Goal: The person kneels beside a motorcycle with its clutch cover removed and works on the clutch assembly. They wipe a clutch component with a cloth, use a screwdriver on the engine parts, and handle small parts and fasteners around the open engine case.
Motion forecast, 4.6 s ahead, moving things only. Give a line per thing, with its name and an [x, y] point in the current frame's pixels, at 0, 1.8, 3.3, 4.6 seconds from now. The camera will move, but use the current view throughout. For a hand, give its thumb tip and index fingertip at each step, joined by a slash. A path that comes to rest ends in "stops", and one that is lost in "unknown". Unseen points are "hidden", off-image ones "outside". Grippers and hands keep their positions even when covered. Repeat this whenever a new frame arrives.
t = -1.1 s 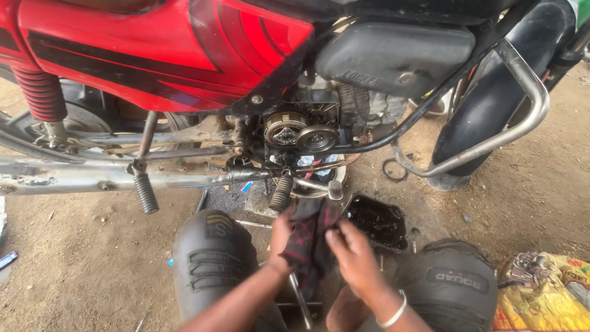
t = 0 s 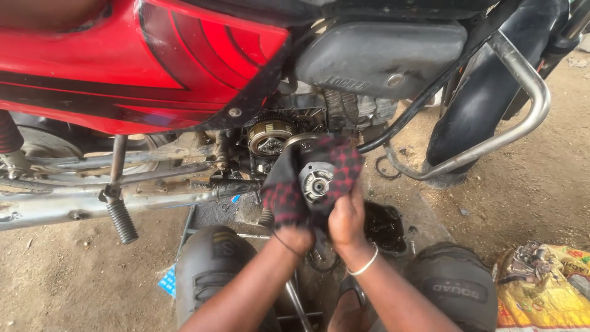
round metal clutch cover plate: [317, 182] [309, 163] [304, 149] [307, 149]
left hand: [308, 186]/[316, 179] [225, 311]/[241, 298] [293, 151]/[289, 160] [298, 146]/[284, 155]
right hand: [345, 176]/[341, 155] [312, 164]/[310, 156] [317, 152]/[318, 153] [317, 149]/[323, 139]

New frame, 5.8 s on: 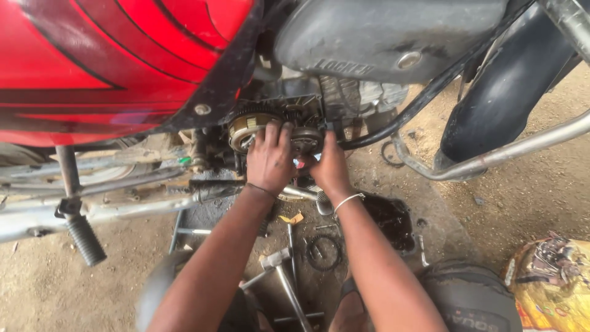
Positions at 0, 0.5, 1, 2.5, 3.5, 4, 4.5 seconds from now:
round metal clutch cover plate: [305, 144] [297, 146] [299, 151] [268, 119] [275, 155] [300, 200] [300, 200]
right hand: [299, 156]/[317, 130] [306, 149]/[312, 134] [299, 158]/[312, 132] [282, 163]/[295, 144] [296, 175]/[312, 160] outside outside

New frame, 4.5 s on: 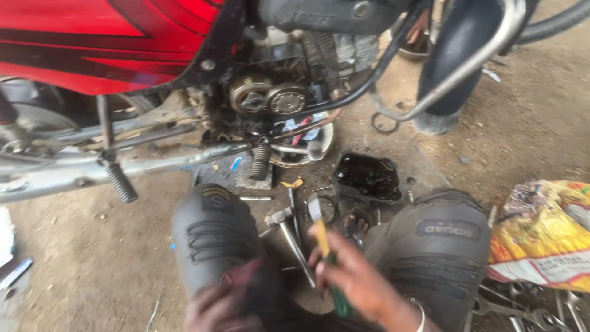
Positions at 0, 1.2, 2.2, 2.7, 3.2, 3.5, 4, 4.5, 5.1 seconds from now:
dark red checked cloth: [247, 290] hidden [289, 285] [217, 229] stops
green and yellow screwdriver: [328, 256] [309, 226] [332, 283] [271, 124] [280, 128] [293, 127] [288, 133] [298, 129] [294, 138]
short steel rod tool: hidden hidden hidden hidden hidden hidden [349, 158] [370, 128] [374, 172]
right hand: [318, 269]/[310, 234] [318, 248]/[307, 213] [341, 305]/[335, 295] [349, 186]/[356, 152] [290, 252]/[293, 251] [262, 244]/[257, 233] [362, 195]/[356, 199] [363, 182]/[359, 181] [351, 198]/[348, 191]

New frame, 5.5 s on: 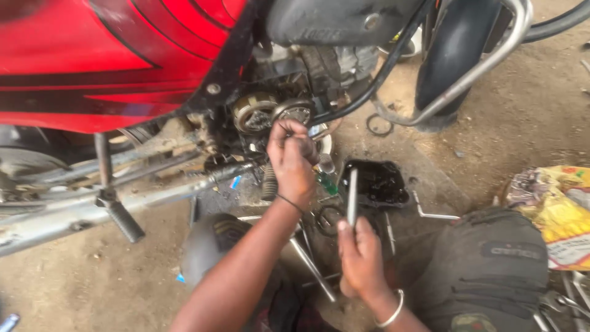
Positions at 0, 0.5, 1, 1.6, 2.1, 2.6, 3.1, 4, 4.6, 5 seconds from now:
green and yellow screwdriver: [316, 169] [306, 174] [297, 164] [357, 193] [347, 163] [349, 162] [353, 171] [357, 173] [368, 182] [559, 172]
short steel rod tool: [352, 198] [317, 228] [315, 243] stops
left hand: [301, 140]/[301, 135] [276, 124]/[276, 115] [226, 108]/[242, 109] [355, 182]/[351, 166] [287, 118]/[305, 122] [297, 117]/[316, 121] [320, 121]/[337, 131] [327, 118]/[339, 125] [336, 162]/[344, 173] [370, 185]/[370, 184]
right hand: [341, 226]/[340, 233] [328, 232]/[330, 230] [334, 228]/[328, 220] [345, 204]/[338, 185] [364, 199]/[356, 174] [364, 192]/[360, 163] [361, 195]/[364, 168] [363, 193]/[355, 175] [366, 198]/[363, 189] [533, 177]/[535, 170]

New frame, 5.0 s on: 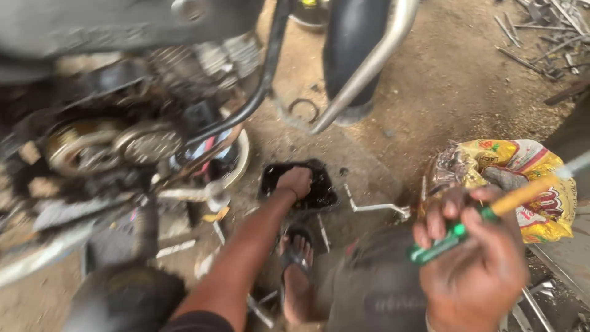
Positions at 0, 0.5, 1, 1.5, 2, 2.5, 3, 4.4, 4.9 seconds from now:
green and yellow screwdriver: [502, 207] [462, 184] [356, 215] [263, 287] [202, 230] [185, 201] [190, 209] [194, 220] [198, 217]
left hand: [308, 186]/[308, 183] [309, 171]/[309, 177] [291, 174]/[292, 171] [194, 236]/[201, 213] [179, 183]/[184, 181] [163, 162]/[165, 157] [157, 167]/[161, 163] [176, 177]/[187, 175] [184, 199]/[194, 192]
right hand: [471, 215]/[473, 203] [442, 216]/[435, 182] [352, 252]/[349, 193] [274, 322]/[258, 267] [216, 265]/[202, 222] [194, 238]/[186, 197] [192, 236]/[180, 198] [189, 235]/[196, 218] [213, 231]/[210, 232]

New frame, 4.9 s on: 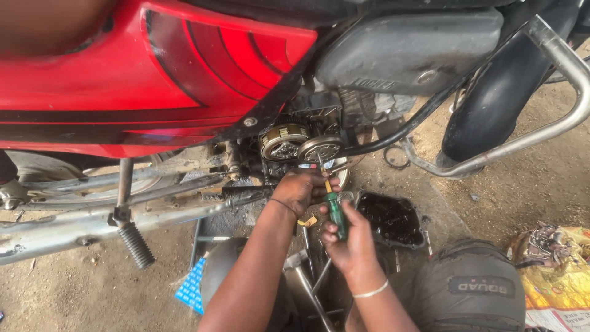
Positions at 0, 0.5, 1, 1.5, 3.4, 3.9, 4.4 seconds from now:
green and yellow screwdriver: [330, 194] [330, 194] [331, 191] [336, 194] [411, 218] [401, 221] [405, 222]
right hand: [341, 207]/[336, 207] [344, 215]/[335, 215] [347, 210]/[337, 213] [351, 214]/[333, 212] [418, 226]/[413, 216] [405, 228]/[403, 220] [411, 229]/[409, 220]

